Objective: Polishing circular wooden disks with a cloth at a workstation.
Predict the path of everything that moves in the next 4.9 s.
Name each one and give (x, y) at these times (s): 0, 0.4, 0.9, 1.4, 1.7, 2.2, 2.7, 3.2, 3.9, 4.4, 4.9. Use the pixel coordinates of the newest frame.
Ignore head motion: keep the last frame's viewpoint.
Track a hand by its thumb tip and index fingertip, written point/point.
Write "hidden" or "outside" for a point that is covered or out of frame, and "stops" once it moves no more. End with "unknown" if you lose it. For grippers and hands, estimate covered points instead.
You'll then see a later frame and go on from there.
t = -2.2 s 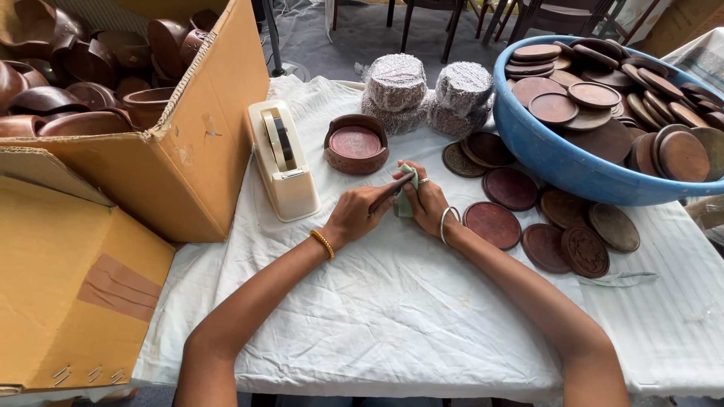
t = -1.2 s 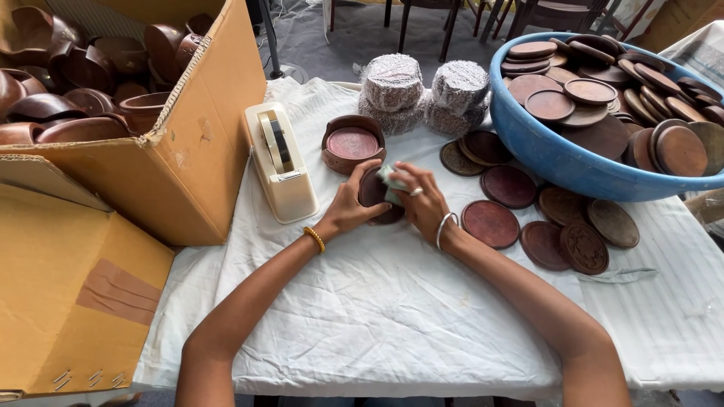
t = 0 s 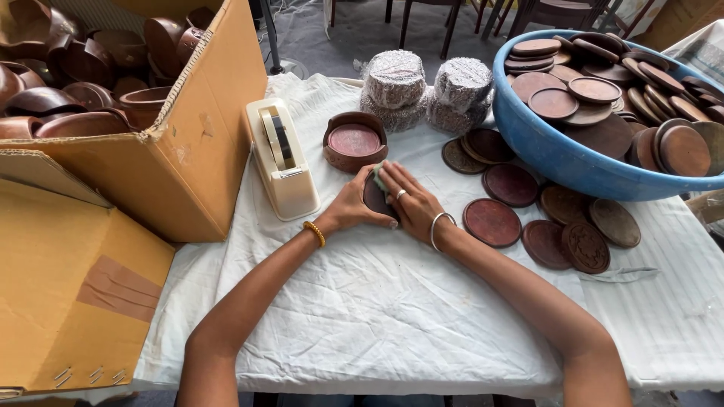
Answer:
small pale green cloth: (382, 179) (385, 182) (387, 177) (382, 182) (392, 178) (382, 181) (380, 196) (378, 200) (393, 182) (405, 185) (404, 196)
right hand: (392, 197)/(382, 169) (394, 192)/(382, 174) (396, 193)/(385, 177) (390, 201)/(378, 187) (397, 192)/(388, 178) (389, 203)/(379, 179) (388, 213)/(366, 195) (388, 213)/(368, 199) (399, 189)/(390, 175) (410, 193)/(401, 185) (406, 200)/(402, 198)

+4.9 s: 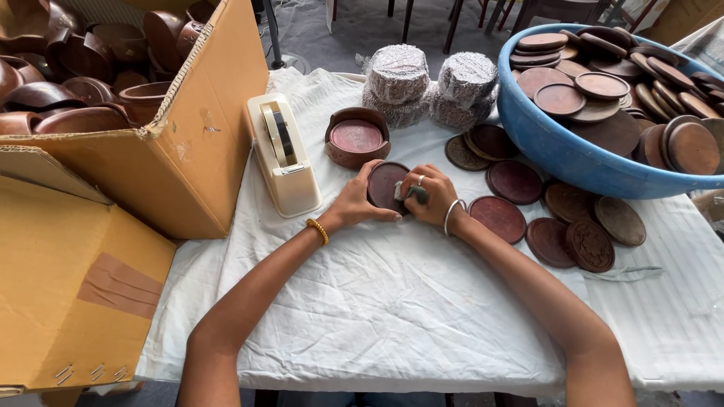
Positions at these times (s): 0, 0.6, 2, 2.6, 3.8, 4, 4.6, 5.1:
dark brown wooden disk: (390, 189) (392, 189) (387, 181) (388, 195) (402, 191) (411, 196) (408, 197) (404, 201)
small pale green cloth: (408, 192) (409, 202) (400, 202) (403, 190) (387, 172) (385, 194) (389, 195) (409, 190)
left hand: (399, 219)/(383, 159) (400, 221)/(384, 161) (387, 179)/(377, 154) (376, 169)/(377, 174) (394, 212)/(394, 184) (390, 218)/(384, 208) (390, 215)/(382, 210) (398, 213)/(400, 197)
right hand: (410, 196)/(406, 194) (417, 207)/(403, 202) (409, 208)/(397, 208) (404, 186)/(396, 176) (404, 198)/(380, 172) (388, 205)/(369, 193) (381, 209)/(369, 190) (405, 193)/(392, 184)

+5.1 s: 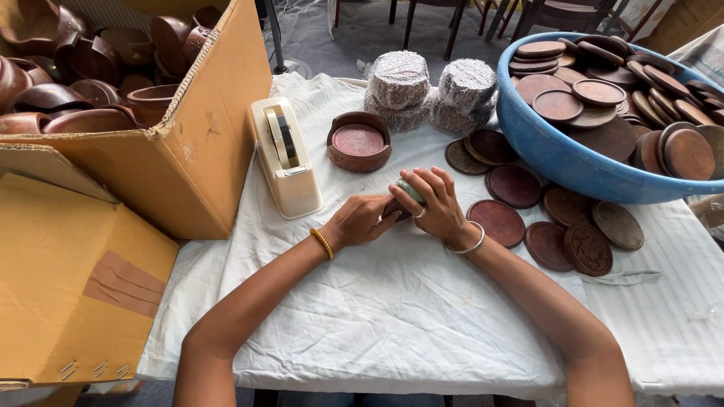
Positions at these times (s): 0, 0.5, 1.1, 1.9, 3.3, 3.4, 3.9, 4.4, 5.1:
dark brown wooden disk: (404, 203) (402, 204) (401, 201) (400, 189) (389, 195) (388, 196) (391, 198) (392, 192) (391, 198)
small pale green cloth: (408, 192) (401, 198) (399, 194) (419, 185) (403, 183) (394, 186) (404, 186) (411, 185) (405, 189)
left hand: (398, 215)/(400, 199) (396, 219)/(391, 212) (396, 215)/(385, 211) (396, 204)/(392, 195) (394, 204)/(389, 201) (393, 205)/(382, 206) (398, 205)/(392, 201) (397, 202)/(388, 201) (393, 204)/(395, 192)
right hand: (405, 195)/(392, 186) (401, 198)/(393, 181) (396, 200)/(397, 177) (427, 168)/(417, 164) (403, 188)/(406, 164) (396, 192)/(396, 170) (408, 186)/(404, 166) (416, 173)/(408, 165) (403, 189)/(403, 175)

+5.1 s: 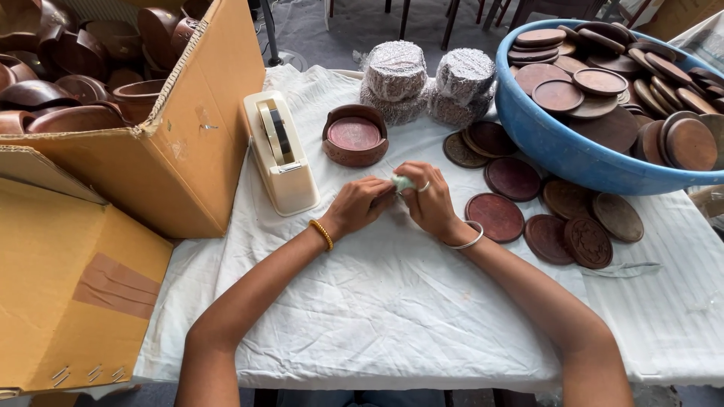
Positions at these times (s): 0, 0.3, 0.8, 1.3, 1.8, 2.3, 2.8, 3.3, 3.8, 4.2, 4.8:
small pale green cloth: (403, 184) (403, 185) (409, 185) (407, 180) (400, 187) (410, 187) (412, 190) (395, 202) (410, 188) (408, 184) (410, 172)
left hand: (392, 200)/(393, 187) (393, 200)/(394, 191) (393, 196)/(395, 187) (394, 198)/(397, 185) (393, 205)/(388, 200) (394, 203)/(391, 198) (396, 200)/(387, 200) (392, 211)/(393, 200) (393, 201)/(385, 201) (393, 202)/(387, 200) (395, 211)/(390, 158)
right hand: (401, 184)/(401, 170) (399, 188)/(403, 167) (415, 170)/(407, 162) (407, 178)/(403, 163) (399, 191)/(393, 172) (412, 178)/(407, 166) (416, 171)/(407, 164) (395, 203)/(392, 186) (414, 174)/(408, 163) (408, 180)/(404, 157) (409, 180)/(404, 163)

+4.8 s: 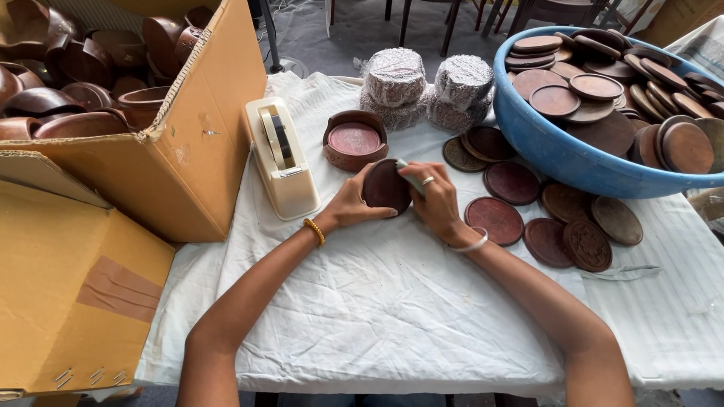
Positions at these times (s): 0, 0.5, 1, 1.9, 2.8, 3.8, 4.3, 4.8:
small pale green cloth: (409, 176) (391, 171) (387, 176) (401, 179) (378, 197) (399, 201) (408, 177) (399, 185)
left hand: (394, 215)/(389, 162) (391, 216)/(384, 155) (390, 219)/(385, 158) (392, 219)/(387, 156) (389, 218)/(380, 146) (388, 210)/(381, 161) (373, 191)/(377, 172) (371, 172)/(375, 169)
right hand: (408, 184)/(403, 168) (410, 194)/(386, 173) (406, 198)/(386, 166) (389, 204)/(373, 181) (389, 209)/(376, 200) (401, 206)/(402, 202) (412, 185)/(410, 178) (402, 191)/(397, 183)

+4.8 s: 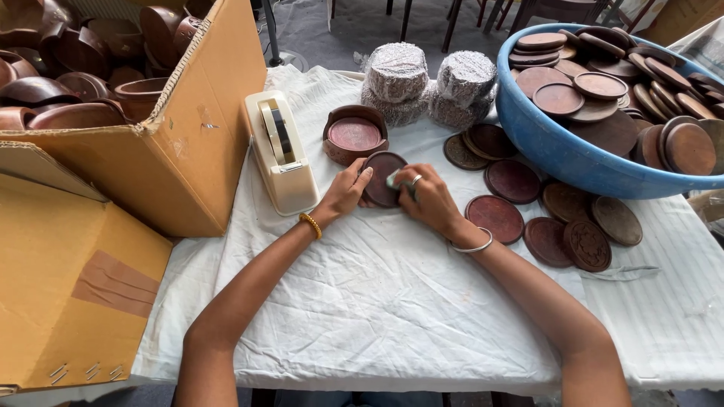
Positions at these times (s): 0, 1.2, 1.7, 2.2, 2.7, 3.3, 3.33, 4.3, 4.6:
small pale green cloth: (399, 182) (382, 200) (402, 180) (402, 177) (400, 164) (390, 182) (388, 185) (376, 188) (398, 159)
left hand: (371, 169)/(375, 166) (371, 169)/(375, 162) (392, 218)/(382, 161) (392, 216)/(384, 164) (391, 215)/(382, 159) (388, 212)/(380, 156) (388, 212)/(380, 154) (380, 203)/(382, 162) (378, 192)/(385, 167)
right hand: (402, 188)/(398, 181) (395, 210)/(379, 200) (396, 209)/(372, 186) (393, 206)/(370, 181) (397, 189)/(385, 159) (386, 209)/(369, 193) (387, 209)/(370, 194) (388, 203)/(372, 185) (406, 169)/(399, 149)

